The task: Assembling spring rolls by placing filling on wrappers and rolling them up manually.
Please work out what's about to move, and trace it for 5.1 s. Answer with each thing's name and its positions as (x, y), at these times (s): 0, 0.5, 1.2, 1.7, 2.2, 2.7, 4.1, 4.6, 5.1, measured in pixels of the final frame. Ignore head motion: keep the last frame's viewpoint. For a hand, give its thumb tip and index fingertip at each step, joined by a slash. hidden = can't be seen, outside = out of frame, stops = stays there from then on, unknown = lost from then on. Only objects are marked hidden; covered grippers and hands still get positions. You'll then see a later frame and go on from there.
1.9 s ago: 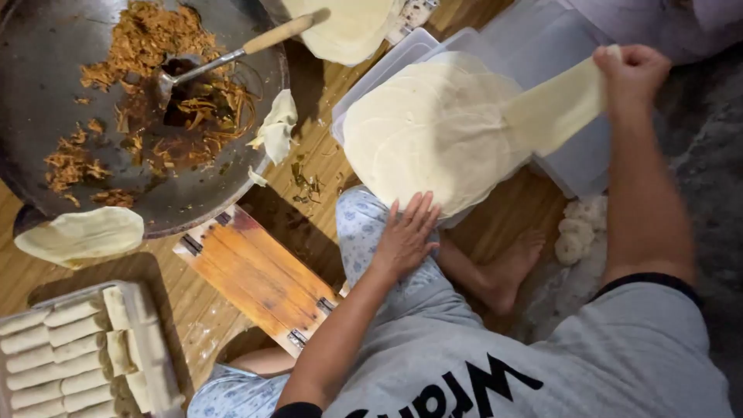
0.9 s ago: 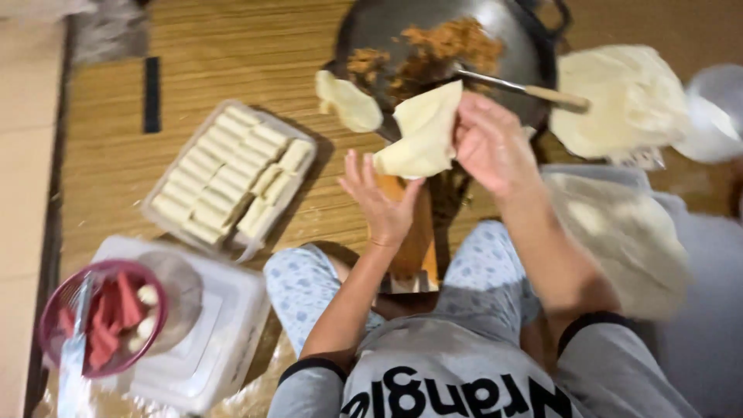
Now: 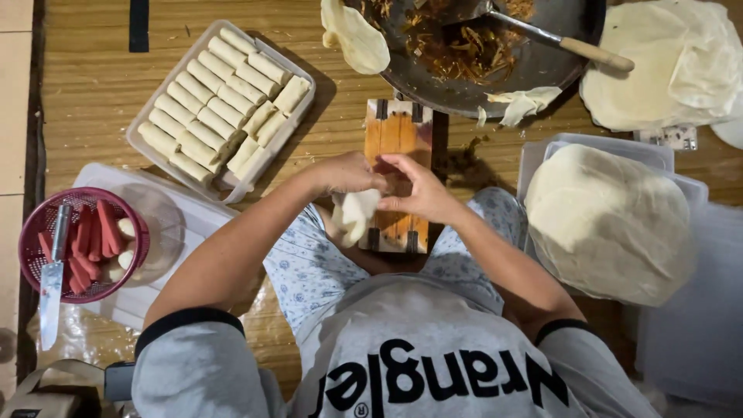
spring roll wrapper: (355, 211) (391, 208) (414, 197) (417, 183) (407, 153) (403, 172) (391, 147) stops
left hand: (387, 189)/(372, 195) (369, 210)/(363, 211) (378, 195)/(378, 160) (386, 170)/(383, 172) (376, 175)/(392, 162) (379, 210)/(387, 182) (367, 183)/(351, 158) (367, 181)/(353, 163) (367, 182)/(354, 165)
right hand: (375, 208)/(379, 155) (412, 174)/(406, 182) (444, 200)/(443, 187) (457, 176)/(449, 157) (435, 181)/(427, 172) (428, 212)/(422, 194) outside outside outside

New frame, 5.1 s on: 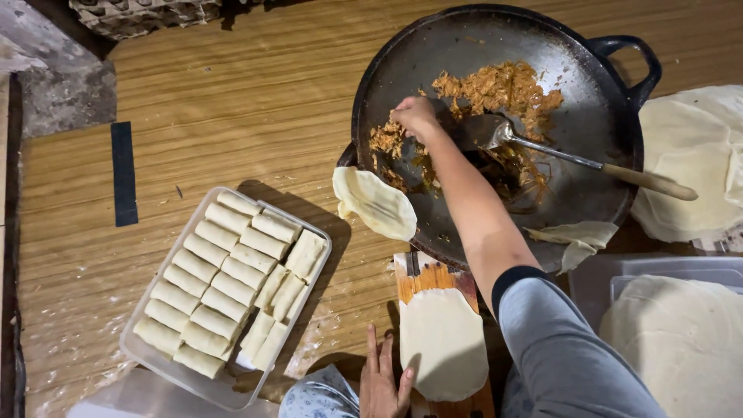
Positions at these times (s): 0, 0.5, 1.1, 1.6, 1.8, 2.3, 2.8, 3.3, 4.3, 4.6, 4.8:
portion of orange shredded filling: (389, 132) (390, 131) (395, 124) (389, 110) (392, 102) (425, 289) (447, 361) (449, 351) (441, 361) (439, 357) (444, 365)
left hand: (411, 367)/(388, 339) (411, 368)/(387, 341) (410, 367)/(388, 339) (410, 362)/(390, 337) (408, 362)/(388, 338) (405, 355)/(389, 332) (448, 373)/(444, 356) (450, 366)/(445, 356) (431, 369)/(429, 359) (430, 366)/(429, 364) (426, 376)/(425, 360)
right hand: (395, 116)/(395, 117) (404, 141)/(396, 119) (410, 123)/(405, 117) (399, 106)/(389, 100) (399, 105)/(396, 93) (432, 302)/(429, 280) (449, 362)/(447, 360) (432, 291)/(430, 291) (457, 362)/(455, 358) (449, 355)/(448, 357) (454, 366)/(446, 351)

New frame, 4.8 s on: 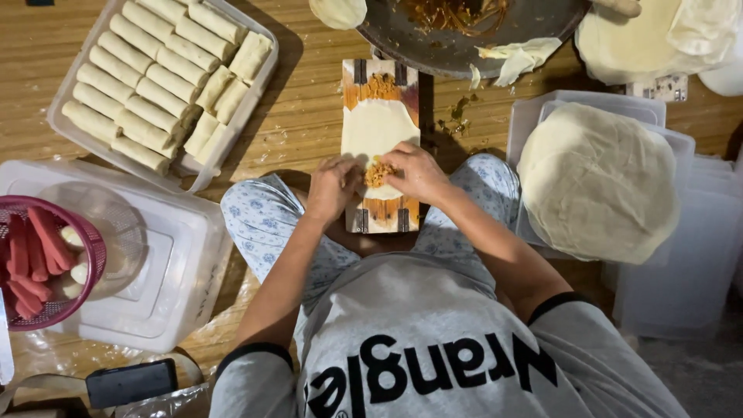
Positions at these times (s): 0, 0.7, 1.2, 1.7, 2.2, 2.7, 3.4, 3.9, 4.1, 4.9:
spring roll wrapper: (380, 139) (380, 139) (380, 139) (380, 139) (380, 139) (380, 139) (380, 139) (380, 139) (380, 139) (364, 141)
left hand: (360, 180)/(361, 166) (371, 181)/(372, 176) (367, 186)/(368, 161) (372, 189)/(369, 175) (375, 194)/(364, 184) (364, 185)/(351, 165) (348, 184)/(345, 160) (359, 189)/(352, 180) (363, 186)/(358, 181) (370, 188)/(364, 179)
right hand: (387, 177)/(382, 163) (384, 176)/(382, 174) (405, 183)/(397, 163) (385, 183)/(384, 168) (385, 175)/(381, 173) (417, 162)/(420, 147) (401, 174)/(404, 154) (381, 180)/(377, 161) (382, 182)/(376, 163) (385, 184)/(384, 180)

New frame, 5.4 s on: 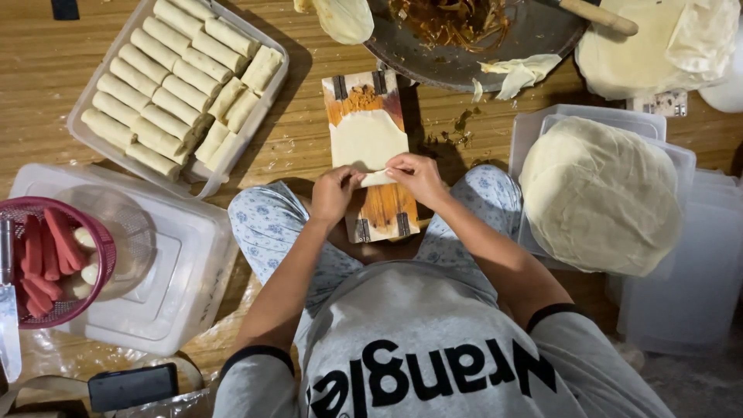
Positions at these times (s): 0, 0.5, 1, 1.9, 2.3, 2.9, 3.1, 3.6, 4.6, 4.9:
spring roll wrapper: (369, 151) (370, 146) (367, 140) (359, 144) (346, 146) (353, 146) (356, 146) (347, 150) (343, 144) (342, 140)
left hand: (365, 179)/(360, 180) (365, 183)/(367, 165) (393, 202)/(384, 170) (392, 195)/(389, 172) (377, 217)/(368, 167) (379, 202)/(377, 172) (385, 201)/(378, 172) (354, 194)/(339, 186) (365, 183)/(356, 179) (366, 183)/(360, 178)
right hand: (388, 174)/(386, 165) (386, 174)/(387, 162) (386, 173)/(388, 167) (392, 212)/(406, 191) (381, 221)/(396, 194) (388, 220)/(404, 194) (408, 217)/(412, 192) (359, 185)/(360, 184) (348, 145)/(350, 128) (354, 145)/(356, 130)

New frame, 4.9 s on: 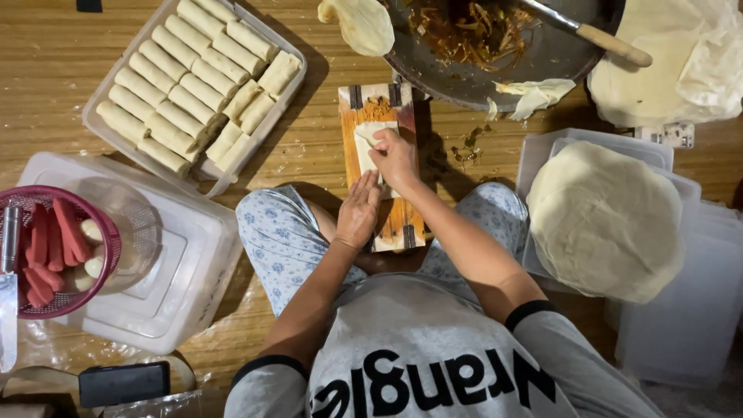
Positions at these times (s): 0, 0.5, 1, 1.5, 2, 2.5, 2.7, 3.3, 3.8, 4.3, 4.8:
spring roll wrapper: (369, 150) (370, 149) (379, 154) (383, 155) (382, 154) (380, 154) (379, 148) (383, 142) (383, 132) (385, 197) (389, 204)
left hand: (382, 192)/(376, 187) (382, 192)/(380, 185) (394, 197)/(385, 180) (388, 205)/(386, 187) (378, 182)/(375, 176) (374, 187)/(374, 169) (371, 169)/(364, 165) (372, 158)/(366, 148) (373, 156)/(371, 129) (373, 193)/(368, 177) (381, 219)/(377, 178)
right hand: (372, 154)/(375, 139) (373, 154)/(374, 144) (397, 157)/(396, 149) (396, 202)/(397, 187) (401, 182)/(400, 177) (399, 187)/(397, 174) (399, 169)/(399, 164) (400, 157)/(402, 146) (391, 156)/(392, 126) (396, 194)/(397, 183) (389, 220)/(389, 191)

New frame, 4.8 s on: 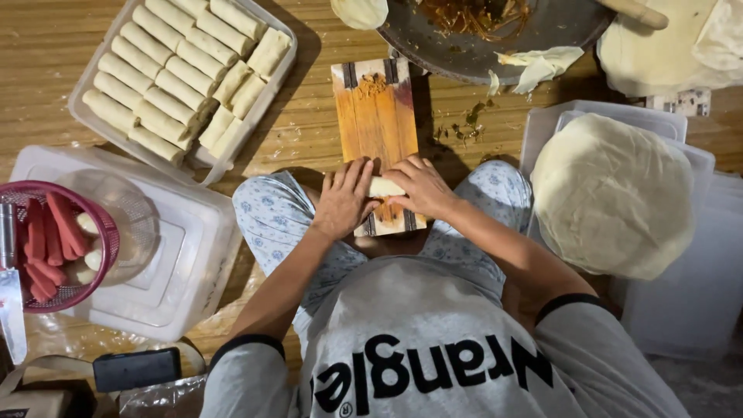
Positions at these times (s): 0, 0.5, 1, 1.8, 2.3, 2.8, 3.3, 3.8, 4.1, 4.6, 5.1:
spring roll wrapper: (384, 187) (381, 176) (380, 177) (382, 186) (306, 169) (136, 3) (132, 118) (144, 148) hidden hidden hidden
left hand: (377, 203)/(371, 161) (372, 182)/(380, 165) (371, 179)/(376, 173) (370, 195)/(365, 173) (302, 168)/(296, 164) outside/(141, 8) (120, 108)/(114, 112) (127, 139)/(125, 144) (138, 161)/(136, 161) (393, 149)/(383, 147) (533, 260)/(565, 232)
right hand: (386, 203)/(384, 174) (393, 178)/(382, 165) (388, 184)/(385, 176) (389, 196)/(387, 176) (315, 196)/(318, 162) (368, 182)/(370, 166) (374, 192)/(369, 172) (369, 212)/(360, 192) (375, 215)/(364, 200) (575, 223)/(577, 219) (571, 209)/(586, 207)

